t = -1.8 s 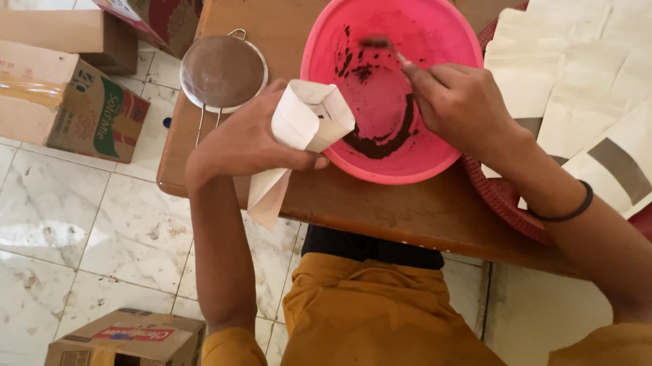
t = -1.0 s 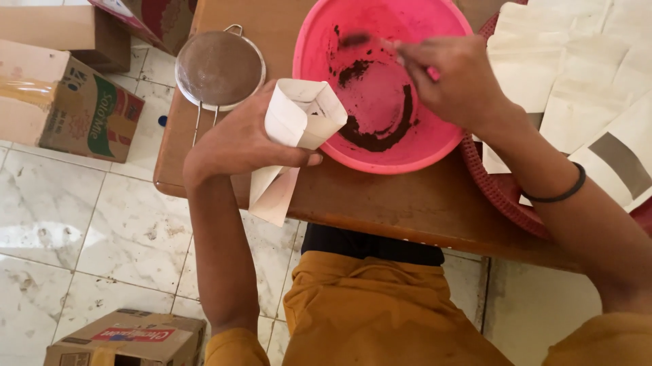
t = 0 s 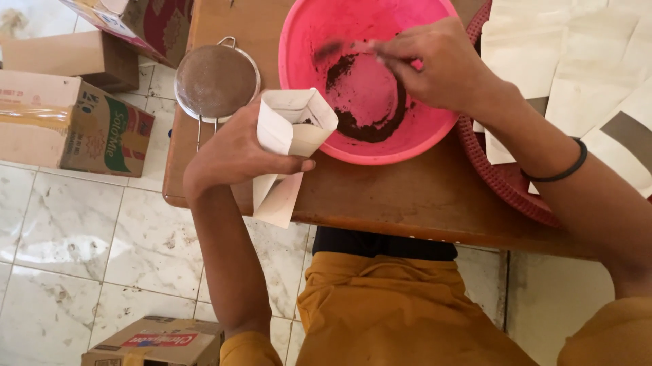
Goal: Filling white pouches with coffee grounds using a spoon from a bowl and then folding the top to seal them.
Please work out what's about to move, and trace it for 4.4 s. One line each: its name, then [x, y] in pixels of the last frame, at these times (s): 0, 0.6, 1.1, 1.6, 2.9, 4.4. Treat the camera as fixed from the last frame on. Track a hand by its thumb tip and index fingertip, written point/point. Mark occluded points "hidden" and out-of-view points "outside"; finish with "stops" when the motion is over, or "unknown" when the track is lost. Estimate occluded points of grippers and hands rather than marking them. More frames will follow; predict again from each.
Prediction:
pink plastic bowl: [371, 69] [369, 77] [368, 79] [378, 83] [401, 67] [366, 87]
metal spoon: [362, 47] [387, 31] [398, 44] [441, 52] [464, 47] [428, 74]
white pouch with window: [290, 146] [289, 151] [288, 151] [295, 153] [251, 158] [273, 143]
left hand: [311, 166]/[308, 112] [309, 169]/[307, 112] [309, 171]/[307, 111] [318, 175]/[310, 117] [288, 188]/[265, 97] [301, 152]/[274, 85]
right hand: [378, 56]/[370, 48] [407, 51]/[395, 45] [426, 59]/[409, 49] [446, 41]/[462, 40] [492, 22]/[506, 36] [433, 85]/[451, 77]

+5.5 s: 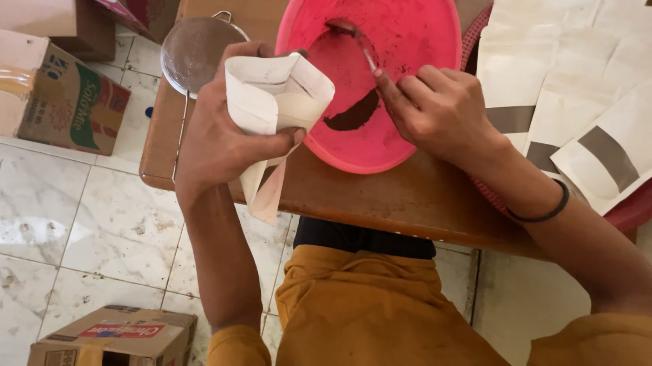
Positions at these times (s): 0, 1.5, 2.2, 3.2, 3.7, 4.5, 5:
pink plastic bowl: [369, 71] [398, 73] [393, 69] [394, 66] [397, 68] [405, 71] [392, 65]
metal spoon: [367, 55] [403, 112] [445, 62] [360, 141] [364, 105] [415, 96] [415, 99]
white pouch with window: [275, 124] [302, 124] [303, 137] [300, 136] [300, 134] [309, 138] [309, 142]
left hand: [303, 136]/[290, 68] [330, 143]/[325, 68] [318, 157]/[312, 76] [319, 159]/[313, 66] [315, 153]/[316, 66] [323, 159]/[327, 71] [327, 156]/[328, 73]
right hand: [384, 77]/[373, 66] [418, 113]/[421, 130] [498, 26]/[507, 64] [405, 173]/[397, 164] [395, 127]/[380, 118] [436, 120]/[420, 108] [450, 108]/[424, 99]

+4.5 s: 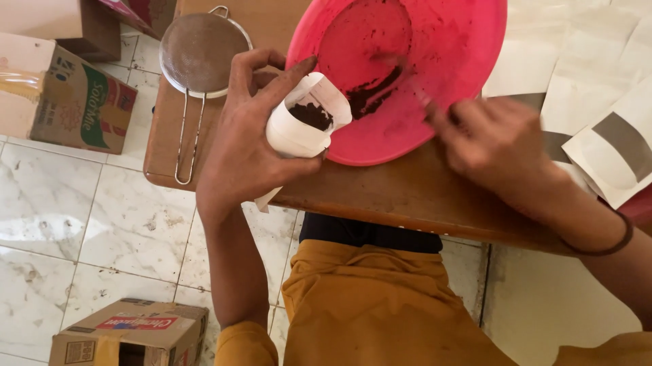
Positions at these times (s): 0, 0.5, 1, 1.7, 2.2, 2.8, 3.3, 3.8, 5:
pink plastic bowl: [397, 61] [383, 56] [379, 53] [387, 47] [396, 39] [393, 32] [385, 36] [376, 35] [362, 32]
metal spoon: [413, 86] [414, 90] [403, 87] [412, 78] [406, 76] [401, 70] [452, 48] [388, 115] [434, 4]
white pouch with window: [301, 134] [301, 137] [295, 119] [291, 107] [312, 90] [307, 102] [309, 121] [296, 123] [280, 133]
left hand: [316, 155]/[316, 64] [321, 152]/[318, 66] [315, 136]/[306, 52] [314, 120]/[303, 44] [337, 112]/[336, 44] [327, 128]/[326, 45] [330, 142]/[314, 59] [326, 147]/[311, 60] [309, 151]/[302, 75]
right hand: [435, 111]/[417, 99] [450, 98]/[422, 90] [444, 94]/[423, 93] [445, 81]/[429, 87] [427, 89]/[426, 81] [418, 62]/[417, 84] [503, 27]/[505, 59] [426, 138]/[419, 125] outside

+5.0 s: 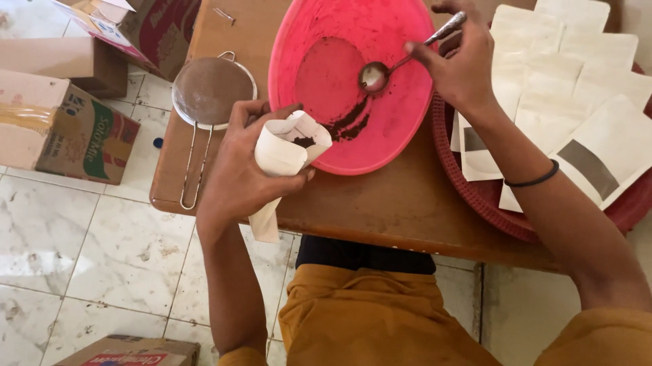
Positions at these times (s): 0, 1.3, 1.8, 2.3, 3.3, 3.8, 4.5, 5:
pink plastic bowl: [352, 77] [344, 88] [322, 85] [315, 104] [377, 125] [450, 62] [404, 48] [397, 51]
metal spoon: [410, 56] [371, 84] [449, 123] [411, 170] [397, 171] stops
white pouch with window: [283, 161] [284, 163] [268, 155] [262, 178] [276, 202] [298, 175] [355, 162] [353, 163]
left hand: [309, 175]/[302, 111] [310, 176]/[295, 112] [300, 161]/[255, 114] [296, 178]/[239, 128] [313, 220]/[268, 141] [341, 183]/[278, 122] [386, 165]/[366, 127] [386, 157]/[374, 130]
right hand: [403, 42]/[433, 13] [387, 87]/[393, 90] [473, 152]/[477, 146] [427, 197]/[426, 186] [427, 121]/[451, 92] [513, 66]/[552, 24] outside/[573, 43] unknown

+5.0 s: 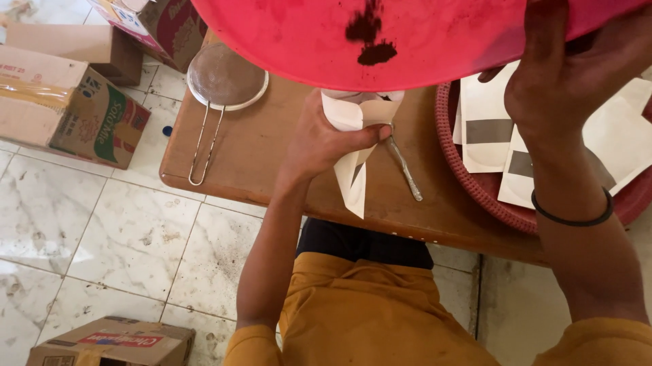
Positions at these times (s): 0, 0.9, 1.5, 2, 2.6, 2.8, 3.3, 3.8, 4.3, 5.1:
pink plastic bowl: [401, 23] [386, 22] [388, 20] [389, 24] [392, 21] [407, 12] [360, 14] [356, 38] stops
white pouch with window: [357, 137] [355, 138] [356, 135] [352, 142] [351, 136] [347, 125] [301, 129] [328, 114] [400, 124] [422, 123]
left hand: [388, 132]/[378, 107] [388, 130]/[379, 90] [386, 130]/[369, 98] [387, 127]/[376, 98] [383, 118]/[371, 91] [378, 123]/[355, 95] [331, 136]/[295, 80] [348, 124]/[304, 22] [423, 131]/[385, 25] [417, 178]/[401, 117]

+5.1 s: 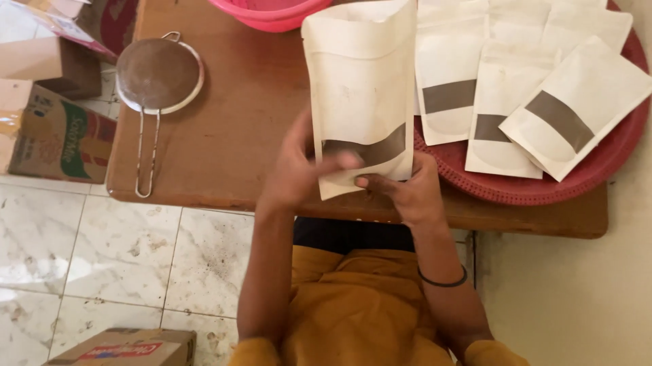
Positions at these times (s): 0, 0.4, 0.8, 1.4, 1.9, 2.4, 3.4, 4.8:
white pouch with window: [362, 100] [344, 109] [342, 111] [360, 91] [370, 76] [360, 122] [354, 141] [336, 146]
left hand: [357, 163]/[335, 96] [362, 155]/[354, 145] [327, 124]/[342, 147] [331, 152]/[332, 139] [331, 152]/[332, 138] [357, 176]/[343, 166] [334, 149]/[327, 179] [340, 164]/[314, 130]
right hand: [356, 189]/[366, 165] [354, 179]/[358, 170] [352, 176]/[360, 169] [391, 139]/[380, 158] [405, 128]/[390, 139] [355, 166]/[367, 150] [356, 154]/[366, 152] [375, 149]/[369, 168]

